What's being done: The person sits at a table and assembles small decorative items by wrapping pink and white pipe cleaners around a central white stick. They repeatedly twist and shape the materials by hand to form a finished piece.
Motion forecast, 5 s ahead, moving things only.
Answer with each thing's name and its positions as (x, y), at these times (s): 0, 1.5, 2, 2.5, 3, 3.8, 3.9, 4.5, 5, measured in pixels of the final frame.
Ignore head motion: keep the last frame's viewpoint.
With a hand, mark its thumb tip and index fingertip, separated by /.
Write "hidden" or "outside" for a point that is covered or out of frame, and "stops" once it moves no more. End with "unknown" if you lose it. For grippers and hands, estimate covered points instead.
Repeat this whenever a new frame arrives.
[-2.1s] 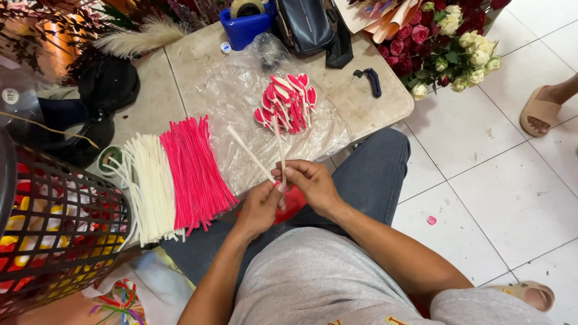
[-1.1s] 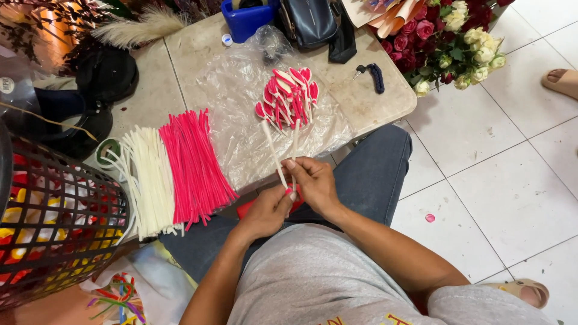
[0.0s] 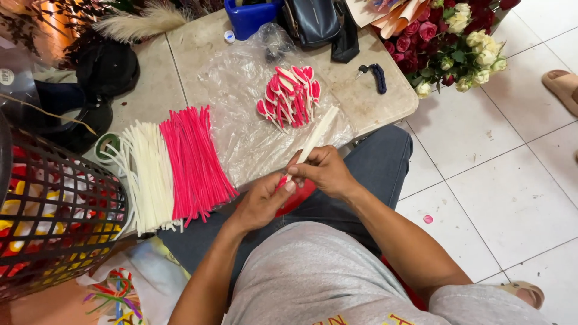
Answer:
pink and white pipe cleaner piece: (288, 177) (290, 177) (283, 172) (279, 170) (280, 176) (289, 172) (289, 171) (287, 164) (289, 163)
left hand: (293, 180)/(287, 193) (287, 183)/(296, 185) (278, 174)/(289, 173) (275, 175)/(282, 173) (278, 177)/(286, 179) (279, 176)/(287, 175) (282, 176)/(289, 178) (284, 168)/(291, 163) (289, 169)/(290, 166)
right hand: (288, 171)/(289, 167) (296, 164)/(296, 166) (298, 160)/(297, 170) (297, 162)/(298, 176) (295, 168)/(293, 163) (293, 176)/(293, 162) (292, 175)/(286, 169) (288, 160)/(294, 169) (287, 153)/(285, 155)

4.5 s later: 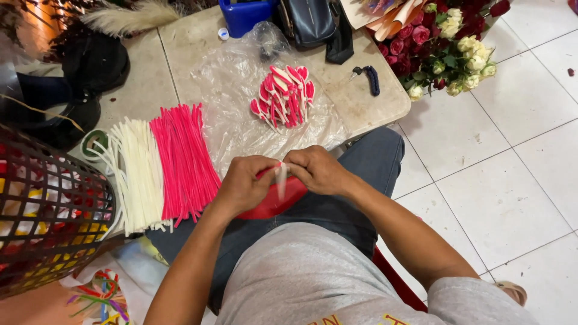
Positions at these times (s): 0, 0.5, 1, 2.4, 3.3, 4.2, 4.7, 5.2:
pink and white pipe cleaner piece: (281, 166) (282, 165) (280, 176) (278, 176) (269, 163) (276, 170) (279, 165) (267, 162)
left hand: (277, 171)/(284, 165) (283, 172)/(284, 168) (281, 178)/(284, 186) (278, 183)/(279, 184) (267, 174)/(263, 160) (275, 180)/(273, 177) (277, 172)/(280, 168) (266, 173)/(264, 159)
right hand: (282, 162)/(288, 172) (280, 156)/(279, 157) (280, 169)/(281, 171) (271, 148)/(269, 157) (273, 180)/(272, 166) (271, 161)/(279, 170) (284, 152)/(286, 165) (276, 180)/(274, 173)

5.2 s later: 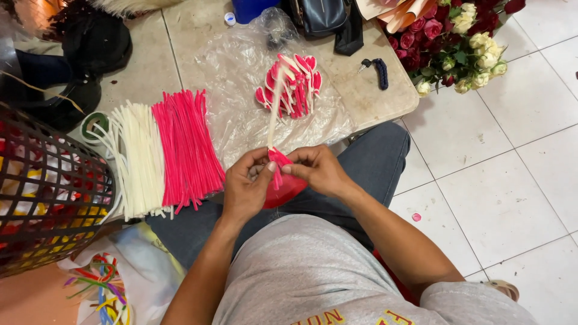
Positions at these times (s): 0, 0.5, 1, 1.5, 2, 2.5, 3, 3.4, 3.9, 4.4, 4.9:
pink and white pipe cleaner piece: (273, 152) (279, 149) (278, 157) (281, 160) (282, 164) (285, 158) (279, 162) (278, 165) (281, 154) (284, 158) (290, 160)
left hand: (271, 164)/(269, 148) (276, 170)/(276, 153) (282, 171)/(277, 160) (280, 167)/(279, 163) (281, 170)/(281, 166) (284, 170)/(280, 162) (272, 167)/(277, 163) (284, 168)/(284, 160) (279, 154)/(279, 151) (281, 159)/(281, 156) (287, 164)/(287, 159)
right hand: (281, 171)/(279, 164) (283, 167)/(279, 156) (282, 176)/(284, 170) (285, 177)/(284, 171) (286, 175)/(287, 172) (285, 169)/(286, 166) (288, 176)/(286, 173) (285, 180)/(286, 176) (289, 162)/(291, 168) (285, 168)/(285, 166) (289, 166)/(290, 169)

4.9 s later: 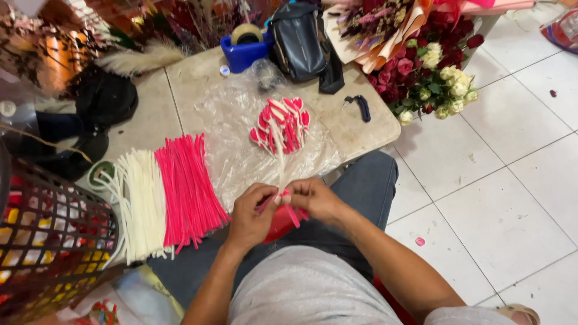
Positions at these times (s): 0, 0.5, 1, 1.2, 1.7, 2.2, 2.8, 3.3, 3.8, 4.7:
pink and white pipe cleaner piece: (283, 191) (287, 194) (285, 193) (283, 192) (284, 193) (275, 182) (289, 191) (287, 190) (284, 194) (272, 188)
left hand: (279, 195)/(279, 191) (279, 205)/(282, 203) (282, 204)/(281, 198) (283, 201)/(279, 196) (285, 194)/(284, 190) (273, 183)/(274, 180) (280, 200)/(282, 198) (281, 203)/(281, 202) (272, 201)/(274, 202) (269, 185)/(272, 187)

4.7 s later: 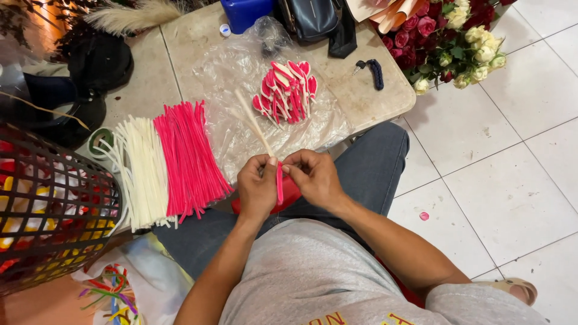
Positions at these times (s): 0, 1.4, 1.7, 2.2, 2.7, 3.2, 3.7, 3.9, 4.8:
pink and white pipe cleaner piece: (275, 162) (288, 177) (283, 165) (285, 165) (287, 167) (286, 167) (284, 165) (284, 171) (284, 157)
left hand: (272, 158)/(275, 161) (283, 182)/(286, 186) (282, 172)/(282, 172) (283, 173)/(290, 168) (277, 176)/(277, 172) (286, 183)/(287, 182) (281, 182)/(280, 177) (275, 187)/(277, 181) (279, 170)/(281, 173)
right hand: (282, 167)/(283, 164) (291, 160)/(288, 165) (277, 161)/(282, 162) (278, 154)/(280, 155) (284, 176)/(286, 176) (278, 178)/(282, 175) (279, 179)/(281, 176) (284, 175)/(287, 178) (284, 159)/(288, 160)

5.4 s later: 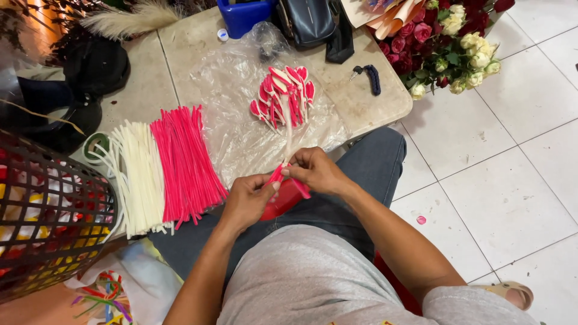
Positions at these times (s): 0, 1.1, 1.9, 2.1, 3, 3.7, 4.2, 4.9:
pink and white pipe cleaner piece: (284, 166) (284, 167) (281, 162) (282, 165) (265, 161) (260, 162) (270, 164) (261, 159)
left hand: (278, 183)/(279, 181) (282, 184)/(287, 184) (275, 183)/(278, 187) (281, 190)/(284, 194) (265, 158)/(266, 166) (260, 159)/(262, 168) (270, 161)/(269, 166) (268, 153)/(270, 160)
right hand: (283, 174)/(289, 172) (280, 165)/(286, 169) (282, 171)/(280, 170) (282, 179)/(283, 173) (275, 184)/(275, 184) (278, 191)/(277, 187) (277, 181)/(276, 184) (274, 182)/(271, 184)

